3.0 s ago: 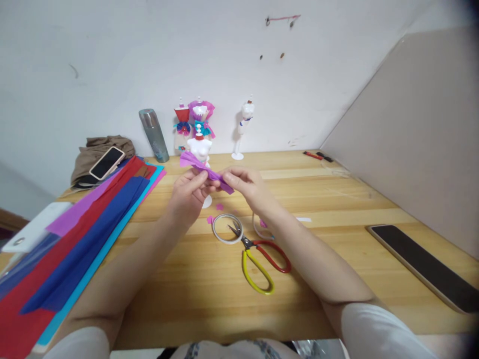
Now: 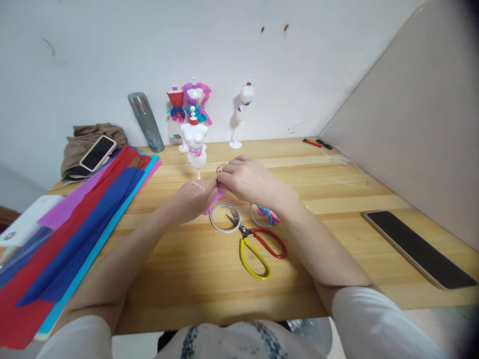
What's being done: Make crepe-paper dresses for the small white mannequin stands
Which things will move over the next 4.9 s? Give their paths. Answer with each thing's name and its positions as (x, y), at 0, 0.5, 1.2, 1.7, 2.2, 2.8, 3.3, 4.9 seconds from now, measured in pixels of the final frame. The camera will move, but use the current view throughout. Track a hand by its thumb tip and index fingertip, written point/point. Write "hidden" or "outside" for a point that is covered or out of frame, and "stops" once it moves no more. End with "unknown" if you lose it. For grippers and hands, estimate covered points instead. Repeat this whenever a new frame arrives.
folded purple crepe paper piece: (217, 192) (219, 170) (222, 180) (212, 175) (188, 159) (190, 159) (181, 156) (178, 152)
scissors with yellow and red handles: (254, 244) (254, 244) (254, 244) (254, 244) (254, 244) (252, 244) hidden (241, 191)
left hand: (221, 189)/(214, 198) (216, 173)/(221, 183) (222, 180)/(225, 185) (218, 175)/(224, 177) (198, 158)/(203, 165) (199, 160)/(203, 162) (191, 155)/(192, 158) (193, 149)/(192, 149)
right hand: (221, 183)/(222, 185) (218, 162)/(226, 172) (217, 167)/(220, 170) (223, 159)/(221, 156) (243, 211)/(249, 216) (262, 250)/(250, 240) unknown

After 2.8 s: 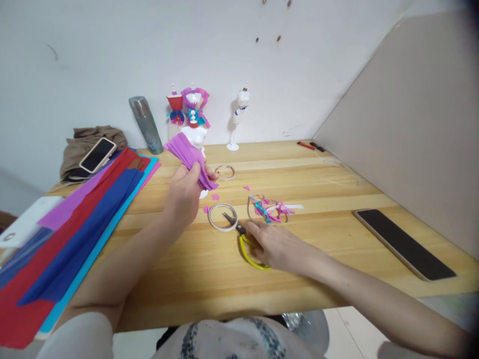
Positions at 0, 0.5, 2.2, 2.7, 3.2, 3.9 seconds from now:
folded purple crepe paper piece: (191, 160) (183, 157) (180, 153) (187, 155) stops
scissors with yellow and red handles: (250, 241) hidden (240, 189) (236, 195) stops
left hand: (199, 161)/(203, 163) (192, 156)/(193, 158) (194, 151)/(193, 150) (202, 156)/(204, 157) stops

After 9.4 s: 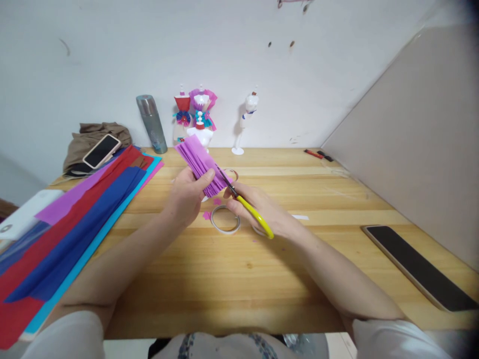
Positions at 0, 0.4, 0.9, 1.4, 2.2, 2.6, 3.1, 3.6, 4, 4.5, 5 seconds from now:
folded purple crepe paper piece: (202, 166) (202, 166) (202, 165) (202, 165) (204, 165) (210, 168) (209, 168) (211, 169) (211, 170) (212, 168) (218, 175)
left hand: (222, 169)/(224, 170) (222, 169)/(222, 169) (221, 168)/(221, 168) (221, 168)/(220, 168) (224, 170)/(224, 169) (228, 175)/(232, 174) (227, 177)/(230, 175) (228, 179)/(228, 177) (228, 178)/(228, 177) (229, 180)/(229, 175) (232, 185)/(229, 179)

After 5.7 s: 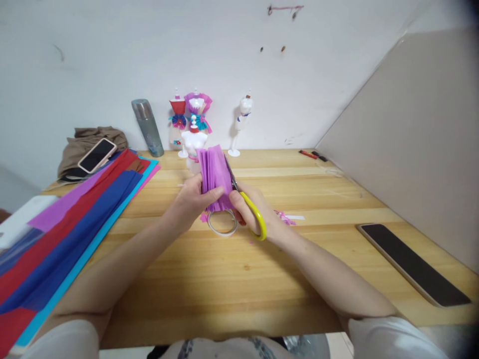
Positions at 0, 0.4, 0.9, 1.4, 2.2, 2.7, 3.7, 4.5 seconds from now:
folded purple crepe paper piece: (215, 177) (214, 177) (215, 178) (208, 171) (210, 173) (211, 173) (212, 177) (204, 177)
left hand: (228, 189)/(222, 184) (227, 188)/(222, 182) (228, 188)/(224, 180) (223, 183)/(221, 175) (223, 183)/(221, 176) (226, 184)/(222, 178) (225, 183)/(221, 177) (222, 178)/(217, 179)
right hand: (223, 192)/(233, 204) (223, 192)/(232, 206) (228, 191)/(233, 205) (225, 193)/(231, 208) (223, 193)/(231, 206) (222, 192)/(230, 205) (223, 195)/(230, 206) (218, 201)/(224, 210)

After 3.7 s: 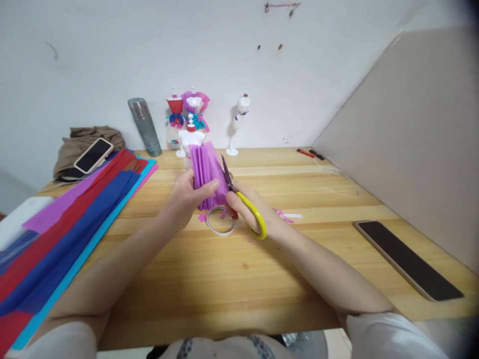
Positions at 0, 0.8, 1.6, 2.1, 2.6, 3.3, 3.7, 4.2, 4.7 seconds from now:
folded purple crepe paper piece: (209, 176) (201, 176) (207, 182) (209, 184) (210, 184) (211, 184) (209, 183) (212, 186) (215, 187)
left hand: (222, 182)/(219, 176) (219, 177)/(214, 178) (222, 182)/(219, 182) (223, 185)/(223, 180) (223, 184)/(224, 178) (226, 186)/(224, 180) (223, 184)/(222, 180) (221, 187)/(223, 182) (225, 190)/(221, 189)

